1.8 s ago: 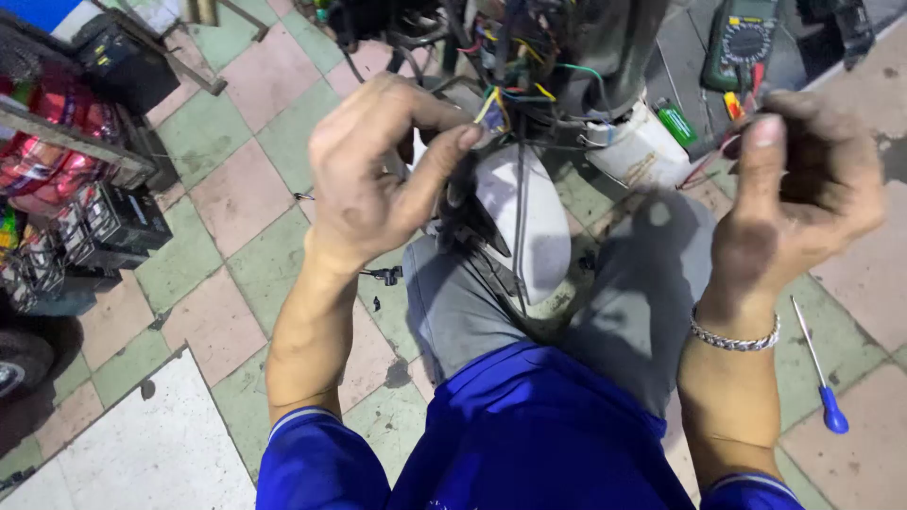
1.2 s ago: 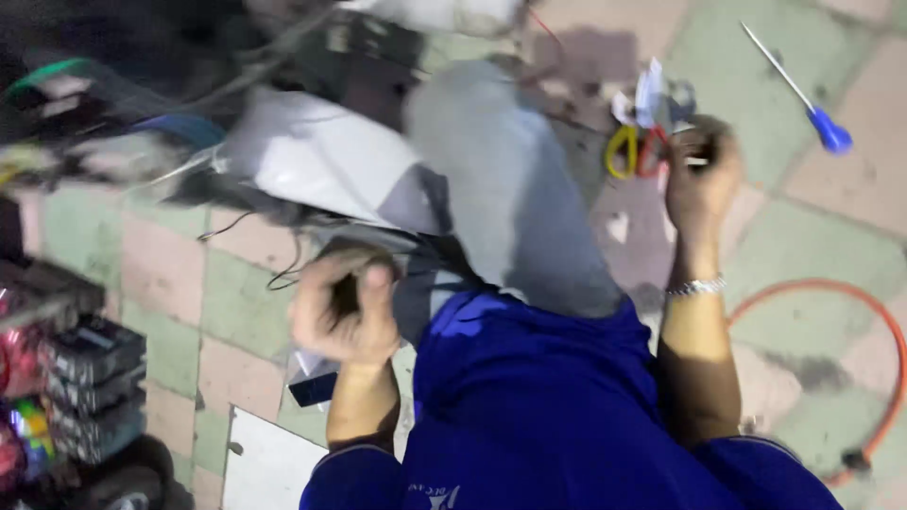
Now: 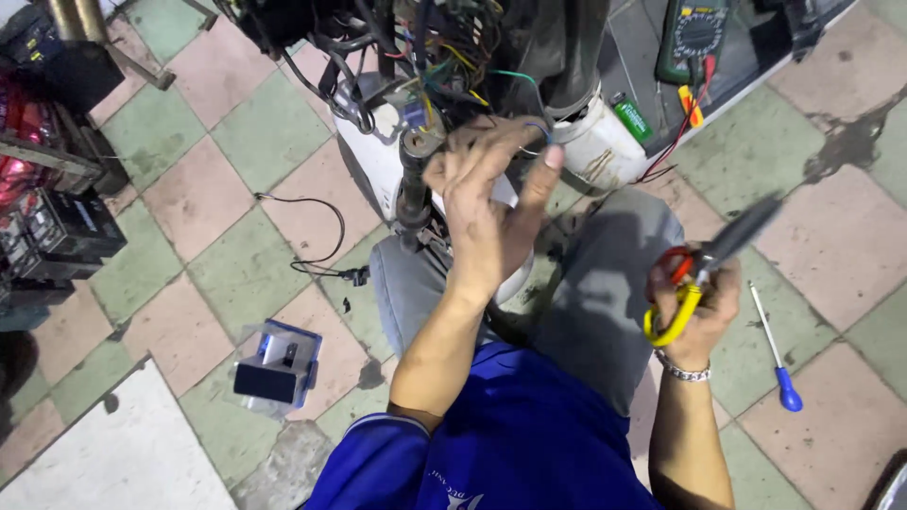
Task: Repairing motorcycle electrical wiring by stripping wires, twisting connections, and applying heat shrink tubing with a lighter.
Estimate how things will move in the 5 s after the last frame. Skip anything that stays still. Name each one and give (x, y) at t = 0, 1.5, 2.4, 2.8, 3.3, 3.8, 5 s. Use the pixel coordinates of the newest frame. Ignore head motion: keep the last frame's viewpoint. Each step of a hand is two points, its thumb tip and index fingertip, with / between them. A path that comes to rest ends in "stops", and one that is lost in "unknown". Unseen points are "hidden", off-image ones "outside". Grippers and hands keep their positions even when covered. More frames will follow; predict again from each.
scissors with yellow and red handles: (700, 269) (598, 221) (592, 237) (587, 228) (582, 240) (634, 224) (590, 128)
black cable with thin colored wire ends: (539, 139) (531, 169) (522, 163) (517, 162) (509, 164) (492, 179) (465, 185)
left hand: (560, 160)/(545, 136) (563, 166)/(557, 151) (555, 161)/(549, 153) (545, 161)/(546, 153) (538, 166)/(536, 158) (516, 177)/(515, 162) (389, 111)/(383, 59)
right hand: (656, 273)/(690, 257) (571, 224)/(607, 197) (561, 233)/(580, 209) (563, 226)/(587, 191) (549, 239)/(564, 212) (595, 212)/(618, 191) (496, 185)/(513, 176)

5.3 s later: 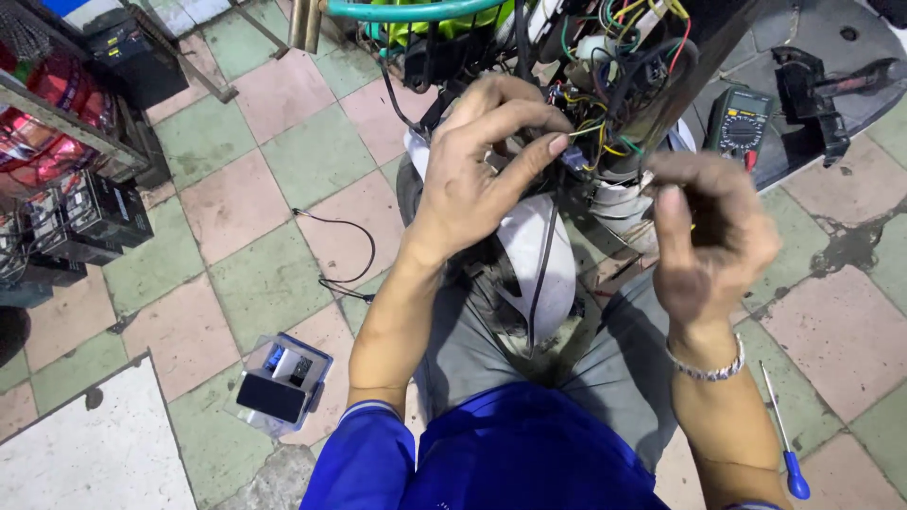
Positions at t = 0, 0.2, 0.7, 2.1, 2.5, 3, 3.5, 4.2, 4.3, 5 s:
scissors with yellow and red handles: (724, 185) (724, 185) (724, 185) (717, 182) (671, 234) (661, 210) (658, 209) (677, 201) stops
yellow and white wires with blue connector: (585, 139) (606, 137) (614, 149) hidden hidden hidden hidden hidden hidden hidden
black cable with thin colored wire ends: hidden hidden hidden (675, 146) (674, 140) (657, 139) (658, 140) (664, 140) (664, 139) (673, 135)
left hand: (562, 141)/(562, 125) (591, 141)/(593, 125) (605, 151)/(601, 146) (664, 149)/(665, 121) (668, 139)/(669, 132) (658, 146)/(646, 142) (661, 142)/(643, 145) (658, 148)/(661, 142) (657, 149)/(659, 142) (667, 141)/(669, 132)
right hand: (672, 189)/(664, 173) (620, 138)/(634, 124) (631, 156)/(662, 151) (700, 203)/(750, 161) (634, 234)/(689, 194) (630, 201)/(681, 177) (632, 200)/(675, 180) (642, 198)/(696, 169) (644, 196)/(695, 165) (646, 217)/(686, 176)

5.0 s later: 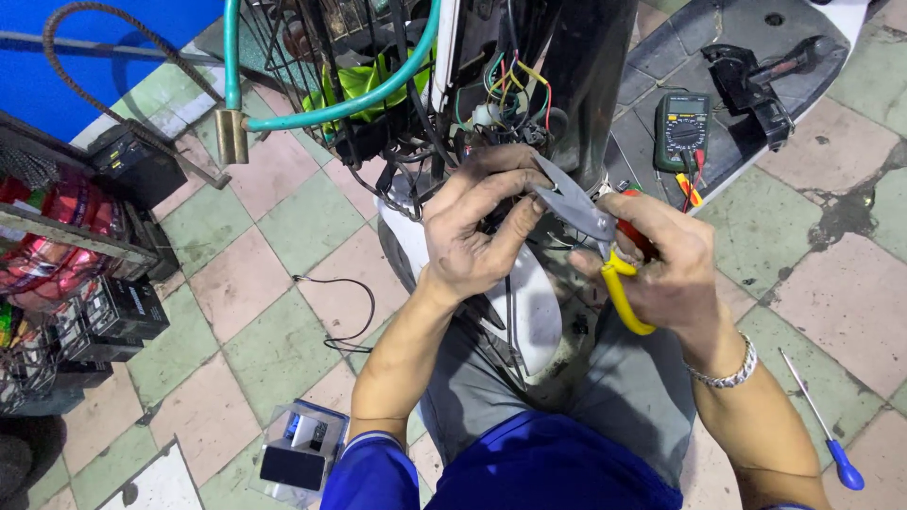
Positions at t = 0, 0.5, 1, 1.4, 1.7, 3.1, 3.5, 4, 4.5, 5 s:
scissors with yellow and red handles: (604, 232) (605, 226) (616, 240) (603, 230) (606, 235) (669, 201) (649, 179) (655, 192) stops
black cable with thin colored wire ends: (544, 187) (544, 186) (551, 187) (549, 179) (551, 179) (541, 184) (545, 207) (547, 215) (535, 223) (522, 228)
left hand: (539, 193)/(542, 185) (535, 196)/(535, 181) (543, 187)/(545, 183) (536, 187)/(538, 179) (542, 181)/(540, 177) (525, 192)/(525, 177) (525, 204)/(530, 188) (515, 222)/(535, 198) (528, 220)/(526, 190) (518, 224)/(521, 206)
right hand: (573, 247)/(599, 204) (576, 229)/(606, 195) (578, 252)/(583, 221) (576, 234)/(600, 197) (576, 246)/(587, 213) (635, 206)/(684, 166) (634, 189)/(651, 166) (568, 235)/(578, 231) (554, 212)/(560, 206) (530, 218)/(538, 212)

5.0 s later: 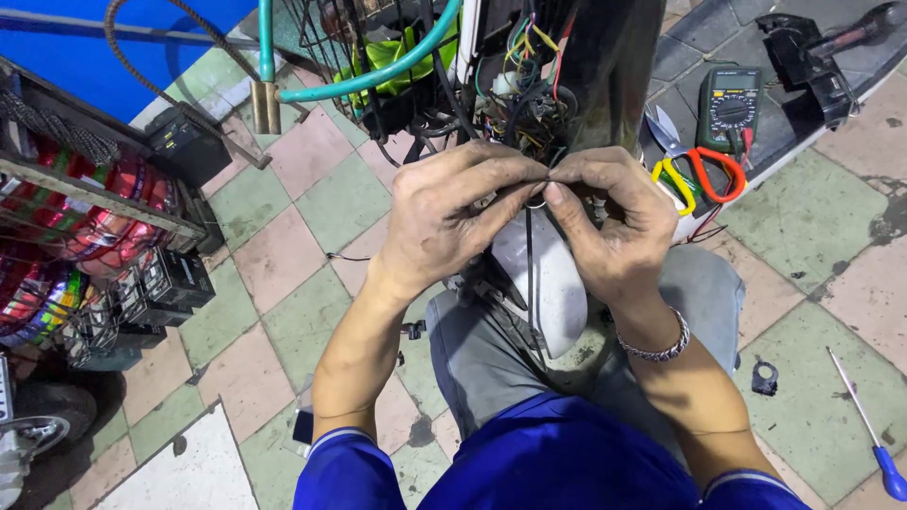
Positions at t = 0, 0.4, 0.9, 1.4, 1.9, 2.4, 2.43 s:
black cable with thin colored wire ends: (541, 193) (500, 190) (488, 182) (486, 190) (494, 178) stops
left hand: (536, 186)/(540, 168) (498, 190)/(498, 173) (481, 193)/(482, 174) (484, 188)/(479, 205) (477, 207)/(485, 183) (473, 215)/(491, 181) (478, 216)/(493, 186)
right hand: (551, 184)/(559, 178) (506, 183)/(503, 160) (492, 181)/(485, 165) (496, 195)/(494, 176) (507, 182)/(502, 173) (509, 190)/(504, 175) (507, 189)/(504, 175)

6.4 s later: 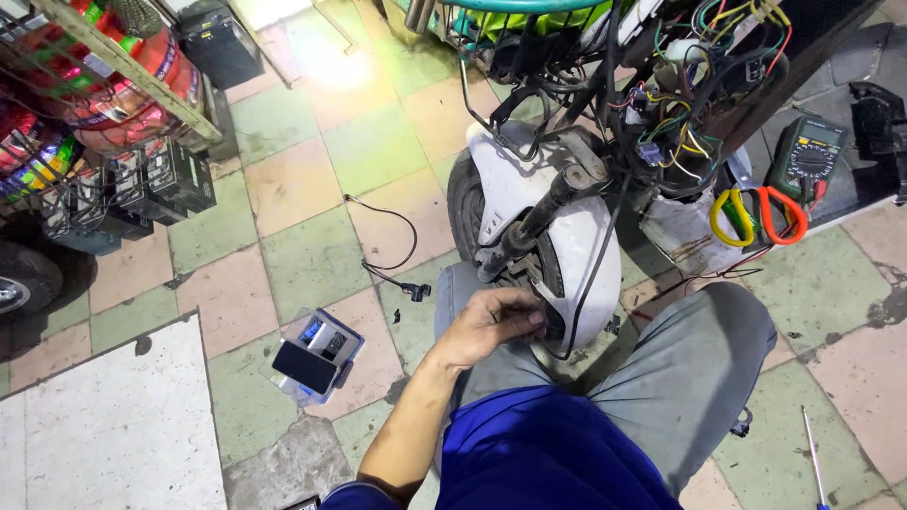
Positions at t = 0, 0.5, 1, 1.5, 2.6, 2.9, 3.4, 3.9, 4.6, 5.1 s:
yellow and white wires with blue connector: (660, 139) (660, 139) (660, 139) (681, 154) (658, 169) (645, 159) (632, 157) (632, 157) (650, 156) (650, 156)
black cable with thin colored wire ends: (666, 181) (666, 181) (666, 181) hidden (693, 208) (684, 211) (686, 203) hidden hidden (744, 207)
left hand: (544, 320)/(547, 317) (542, 313)/(544, 309) (596, 213)/(594, 195) (701, 183)/(706, 164) (682, 192)/(686, 187) (664, 175)/(668, 172) (649, 166)/(639, 181) (653, 166)/(645, 171) (625, 290)/(618, 303) (731, 270)/(709, 256)

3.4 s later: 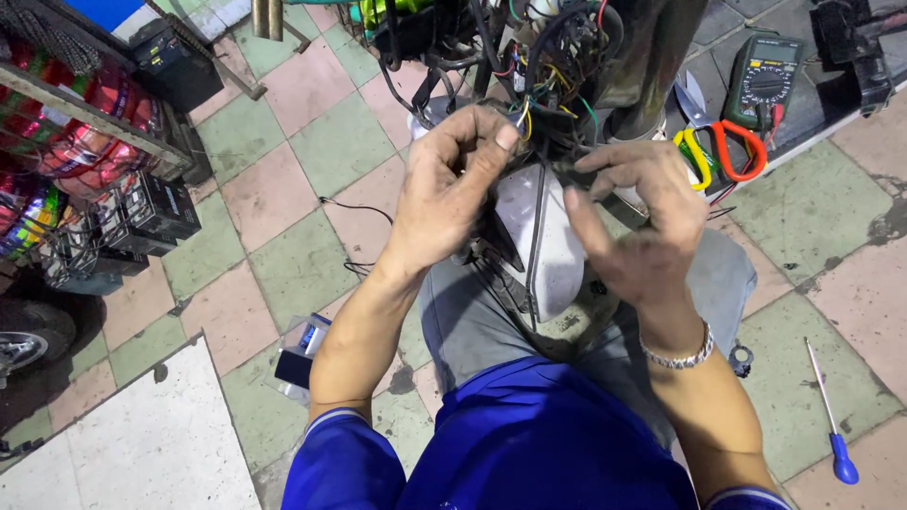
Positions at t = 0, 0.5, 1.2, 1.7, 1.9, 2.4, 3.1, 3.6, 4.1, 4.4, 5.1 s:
green lighter: (701, 156) (701, 156) (701, 156) (701, 156) (701, 156) (696, 155) (714, 183) (588, 262) (560, 177) (571, 159) (555, 155)
black cable with thin colored wire ends: (564, 164) hidden hidden (621, 159) stops
left hand: (508, 134)/(511, 150) (507, 134)/(508, 139) (548, 259)/(545, 272) (689, 213)/(668, 200) (687, 166)/(682, 178) (677, 124)/(674, 133) (684, 150)/(676, 142) (561, 143)/(527, 88) (534, 110)/(534, 97) (529, 113)/(524, 100) (523, 116)/(526, 104)
right hand: (573, 181)/(592, 190) (554, 115)/(562, 94) (770, 217)/(773, 209) (707, 189)/(721, 155) (703, 186)/(728, 153) (699, 169)/(713, 147) (721, 199)/(735, 175) (590, 277)/(615, 230) (592, 127)/(549, 187) (549, 143)/(550, 186) (538, 140)/(546, 180)

